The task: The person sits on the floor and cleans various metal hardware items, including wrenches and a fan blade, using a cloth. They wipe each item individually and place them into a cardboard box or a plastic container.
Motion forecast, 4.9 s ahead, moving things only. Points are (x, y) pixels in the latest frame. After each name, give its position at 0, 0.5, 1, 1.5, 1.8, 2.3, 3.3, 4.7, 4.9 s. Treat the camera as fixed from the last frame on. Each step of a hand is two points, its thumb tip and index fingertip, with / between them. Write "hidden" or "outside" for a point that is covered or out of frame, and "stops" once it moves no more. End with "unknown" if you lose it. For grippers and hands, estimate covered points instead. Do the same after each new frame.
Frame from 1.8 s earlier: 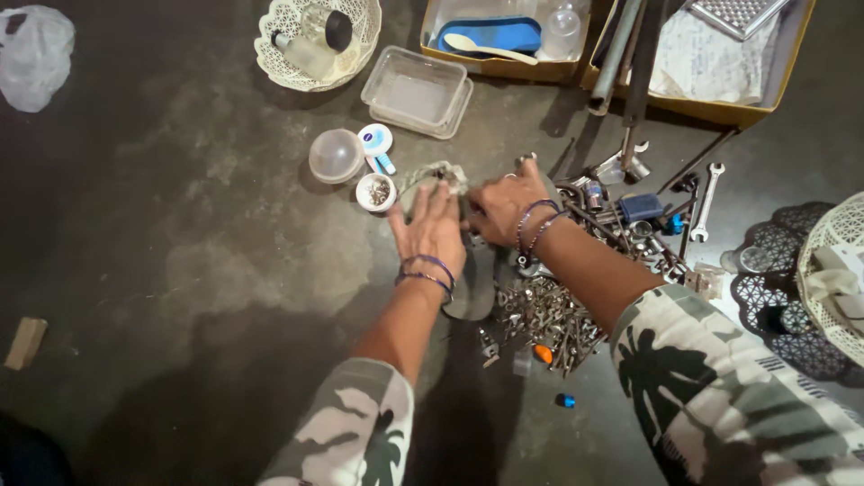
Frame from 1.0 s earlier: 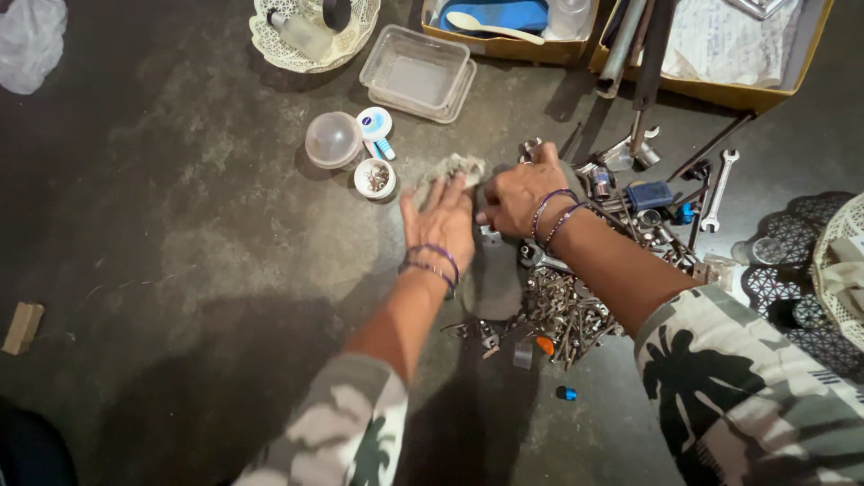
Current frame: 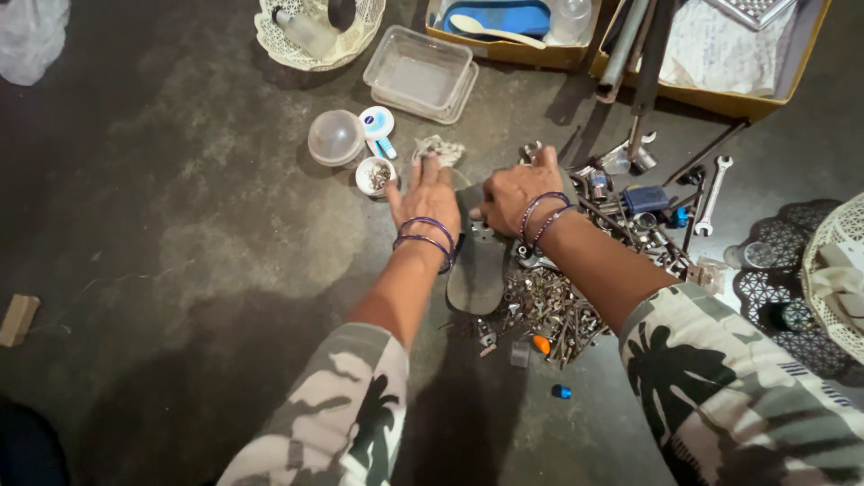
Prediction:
dirty off-white cloth: (436, 154) (442, 167) (431, 155) (408, 175) (453, 167) (435, 224) (433, 166) (406, 235) (402, 217)
grey three-blade fan blade: (479, 228) (482, 223) (484, 214) (492, 215) (499, 212) (521, 195) (496, 189) (559, 189) (537, 209)
left hand: (444, 195)/(444, 164) (455, 219)/(452, 177) (423, 191)/(429, 163) (392, 151)/(398, 150) (472, 198)/(481, 168) (430, 224)/(429, 206) (449, 207)/(452, 172) (404, 149)/(430, 141) (431, 134)/(462, 131)
right hand: (477, 216)/(498, 208) (485, 204)/(491, 189) (485, 199)/(496, 191) (498, 212)/(510, 189) (502, 212)/(518, 197) (532, 189)/(549, 179) (517, 208)/(524, 200) (565, 205)/(548, 181) (578, 193)/(516, 213)

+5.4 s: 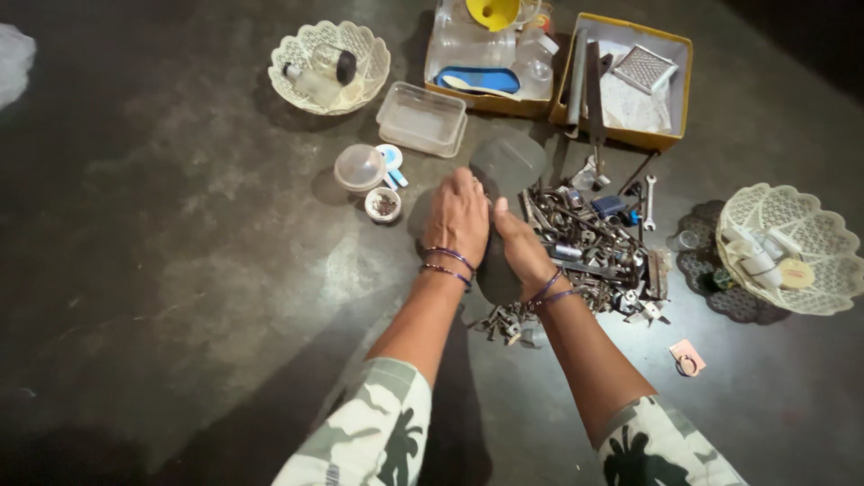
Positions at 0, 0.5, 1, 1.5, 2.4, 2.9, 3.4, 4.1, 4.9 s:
dirty off-white cloth: (489, 189) (490, 196) (471, 208) (410, 278) stops
grey three-blade fan blade: (497, 205) (512, 201) (497, 210) (507, 228) (484, 196) (490, 197) stops
left hand: (480, 190)/(468, 187) (500, 201)/(486, 192) (452, 179)/(448, 190) (468, 191)/(457, 182) (469, 203)/(469, 207) (473, 205)/(472, 210) stops
right hand: (502, 202)/(467, 209) (518, 181)/(484, 202) (513, 191)/(486, 205) (537, 202)/(519, 225) (494, 213)/(499, 203) (493, 213)/(511, 206) (492, 216)/(510, 206) (497, 214)/(513, 209) (500, 213)/(514, 208)

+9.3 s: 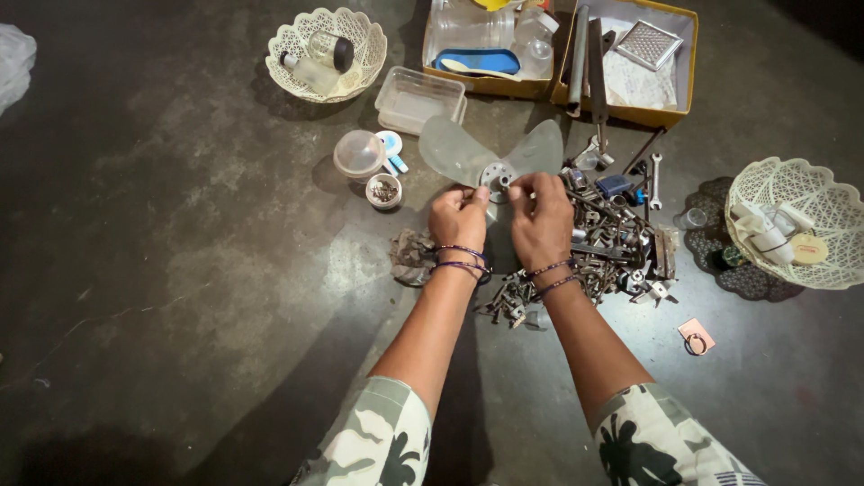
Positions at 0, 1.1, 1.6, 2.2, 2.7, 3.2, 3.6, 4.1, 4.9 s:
grey three-blade fan blade: (499, 180) (500, 182) (519, 163) (620, 92) (632, 81) (613, 79) (613, 73) (633, 64) (631, 74)
left hand: (485, 190)/(482, 198) (487, 192)/(484, 196) (500, 173)/(503, 177) (591, 147)/(592, 138) (593, 143)/(604, 122) (595, 135)/(605, 112) (595, 136)/(606, 114) (580, 124)/(593, 109) (541, 161)/(559, 152)
right hand: (509, 192)/(522, 185) (511, 194)/(529, 191) (543, 181)/(533, 196) (647, 101)/(644, 106) (634, 97)/(640, 98) (622, 109)/(631, 97) (624, 90)/(634, 86) (633, 108)/(643, 83) (603, 194)/(598, 190)

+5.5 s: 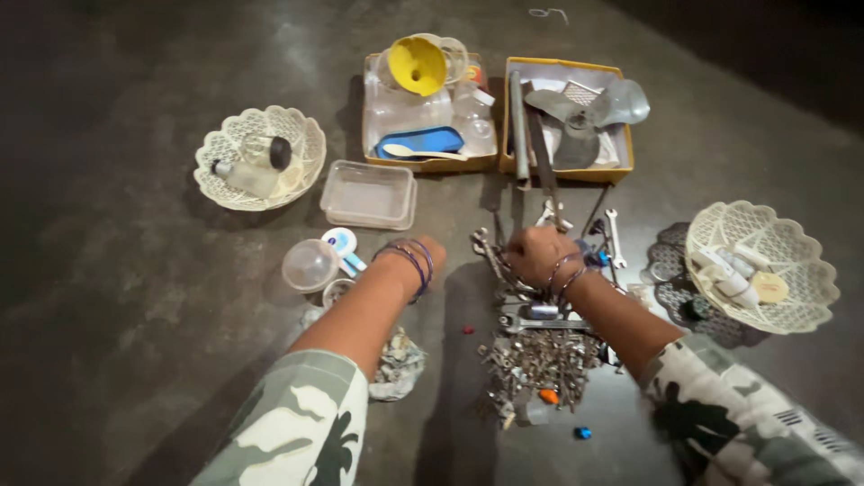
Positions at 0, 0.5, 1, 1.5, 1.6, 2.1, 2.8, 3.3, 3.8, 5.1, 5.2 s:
dirty off-white cloth: (397, 366) (390, 340) (411, 315) (399, 264) (414, 268) (424, 273) (442, 288) (455, 299) (461, 284) (455, 237) (453, 224)
slim steel wrench: (491, 259) (470, 263) (468, 260) (450, 278) (441, 281) (436, 299) (458, 298) (465, 264) (468, 251) (476, 246) (472, 240)
left hand: (418, 276)/(426, 265) (399, 309)/(403, 300) (415, 328)/(430, 281) (401, 282)/(423, 263) (399, 279)/(420, 258) (416, 285)/(437, 281) (429, 308)/(452, 290) (474, 262)/(469, 256) (469, 250)/(466, 250) (464, 240)/(462, 228) (465, 223)/(459, 211)
right hand: (509, 258)/(512, 254) (489, 292)/(493, 275) (476, 297)/(482, 281) (459, 305)/(463, 296) (442, 309)/(447, 295) (447, 320)/(451, 310) (468, 305)/(468, 292) (462, 298)/(459, 292) (468, 294)/(467, 288) (495, 255)/(487, 260) (491, 244)/(483, 247)

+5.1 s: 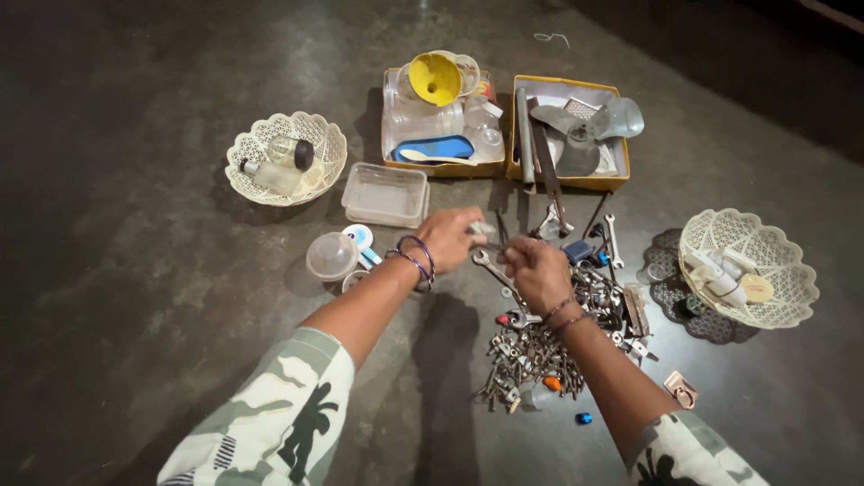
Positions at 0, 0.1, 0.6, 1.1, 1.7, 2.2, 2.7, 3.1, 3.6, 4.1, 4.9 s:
dirty off-white cloth: (478, 229) (476, 217) (462, 193) (475, 205) (486, 245) (479, 245) (455, 225) (466, 211) (477, 209) (486, 200) (486, 198)
slim steel wrench: (491, 244) (489, 238) (479, 227) (492, 219) (506, 228) (503, 227) (493, 226) (504, 210) (525, 169) (555, 149) (547, 145)
left hand: (481, 238)/(478, 227) (483, 222)/(477, 211) (447, 163)/(448, 173) (469, 167)/(479, 191) (506, 253)/(494, 249) (490, 255)/(479, 255) (466, 212)/(460, 217) (468, 178)/(458, 186) (484, 193)/(471, 198) (494, 189)/(481, 186) (495, 199)/(482, 193)
right hand: (510, 253)/(502, 258) (506, 242)/(498, 245) (495, 236)/(485, 248) (498, 232)/(489, 242) (513, 206)/(515, 205) (526, 192)/(526, 191) (529, 223)/(533, 229) (541, 217)/(544, 222) (543, 182)/(542, 194) (555, 158)/(551, 170) (551, 161)/(551, 152)

